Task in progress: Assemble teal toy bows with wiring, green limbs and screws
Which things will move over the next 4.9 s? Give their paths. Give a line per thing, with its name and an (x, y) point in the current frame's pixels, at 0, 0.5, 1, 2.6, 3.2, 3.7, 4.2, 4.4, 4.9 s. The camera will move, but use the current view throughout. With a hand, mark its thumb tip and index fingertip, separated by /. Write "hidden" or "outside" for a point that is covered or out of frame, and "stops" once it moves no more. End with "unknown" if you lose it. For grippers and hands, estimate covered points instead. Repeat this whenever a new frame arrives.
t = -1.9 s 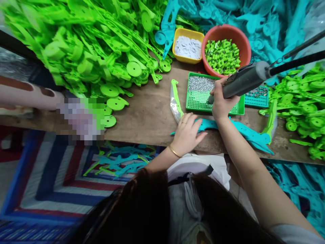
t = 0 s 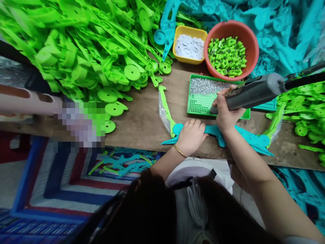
grey electric screwdriver: (250, 93) (268, 127) (264, 115) (279, 111) (264, 99) (303, 142) (306, 132) (308, 128) (273, 95)
teal toy bow with green limbs: (218, 133) (216, 133) (217, 133) (218, 132) (217, 131) (218, 131) (218, 131) (213, 130) (207, 127)
left hand: (206, 135)/(203, 128) (208, 133)/(204, 128) (207, 133)/(203, 128) (221, 144)/(213, 120) (221, 147)/(212, 120) (219, 145)/(212, 120) (218, 142)/(212, 120) (214, 144)/(207, 119) (219, 133)/(211, 122)
right hand: (219, 96)/(229, 86) (222, 126)/(237, 112) (226, 113)/(243, 97) (233, 110)/(248, 97) (230, 99)/(242, 90) (260, 133)/(281, 121) unknown

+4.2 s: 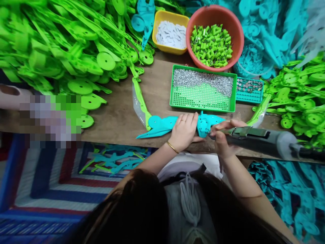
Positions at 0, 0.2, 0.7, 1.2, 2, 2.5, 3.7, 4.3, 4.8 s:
grey electric screwdriver: (278, 121) (279, 117) (252, 85) (281, 106) (281, 100) (255, 88) (277, 83) (294, 94) (268, 117)
teal toy bow with green limbs: (204, 125) (198, 124) (192, 122) (189, 125) (189, 125) (187, 125) (186, 124) (182, 122) (180, 121)
left hand: (204, 137)/(198, 114) (200, 139)/(192, 113) (205, 128)/(197, 117) (202, 130)/(196, 121) (203, 130)/(198, 120) (203, 129)/(197, 120) (203, 129)/(200, 117) (198, 125)/(193, 114) (195, 123)/(190, 113)

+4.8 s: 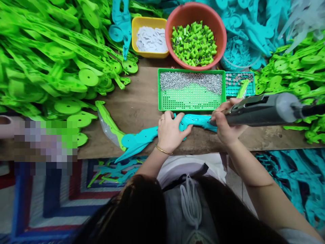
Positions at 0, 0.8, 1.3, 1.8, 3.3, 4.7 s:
grey electric screwdriver: (259, 111) (254, 81) (251, 85) (301, 89) (257, 84) hidden
teal toy bow with green limbs: (174, 125) (182, 125) (179, 128) (179, 127) (178, 127) (175, 127)
left hand: (189, 125)/(183, 115) (208, 133)/(202, 118) (215, 135)/(214, 118) (219, 135)/(214, 118) (218, 135)/(214, 118) (218, 134)/(219, 116)
right hand: (213, 115)/(223, 101) (218, 90)/(225, 84) (218, 90)/(225, 82) (243, 93)/(256, 81) (222, 91)/(227, 84) unknown

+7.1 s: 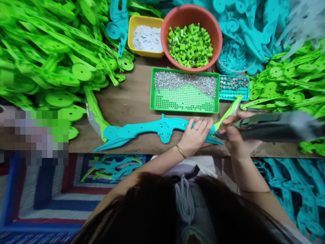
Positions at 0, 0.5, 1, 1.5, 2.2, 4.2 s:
grey electric screwdriver: hidden (253, 92) (246, 95) (298, 119) (295, 97) hidden
teal toy bow with green limbs: (165, 129) (163, 130) (164, 130) (163, 130) (162, 130) (158, 132)
left hand: (213, 140)/(211, 122) (214, 146)/(220, 129) (215, 147)/(219, 130) (216, 147)/(216, 128) (215, 147)/(216, 128) (210, 151)/(211, 132)

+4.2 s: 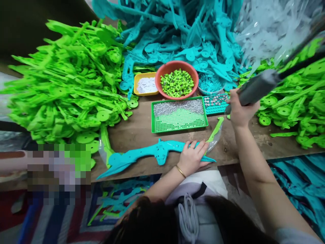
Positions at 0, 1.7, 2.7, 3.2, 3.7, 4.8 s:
teal toy bow with green limbs: (161, 151) (193, 143) (218, 156) (204, 157) (202, 145) (160, 142)
left hand: (211, 162)/(208, 143) (120, 142)/(123, 134) (153, 163)/(144, 163) (135, 173)/(133, 147) (117, 152)/(124, 145) (216, 152)/(217, 135)

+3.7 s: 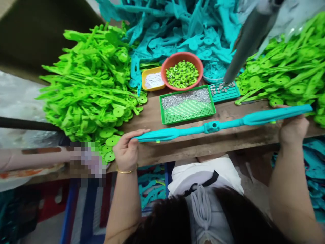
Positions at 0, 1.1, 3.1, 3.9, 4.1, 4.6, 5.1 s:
teal toy bow with green limbs: (211, 127) (172, 127) (191, 130) (215, 126) (222, 128) (220, 131) (225, 133)
left hand: (134, 138)/(139, 133) (226, 133)/(225, 118) (203, 135)/(203, 126) (130, 132)/(123, 126) (154, 142)/(147, 138) (156, 148)/(151, 142) (158, 152)/(155, 148)
right hand: (280, 120)/(269, 120) (240, 133)/(232, 138) (222, 138)/(221, 124) (244, 127)/(238, 120) (209, 140)/(204, 136) (178, 148)/(173, 143) (159, 148)/(160, 148)

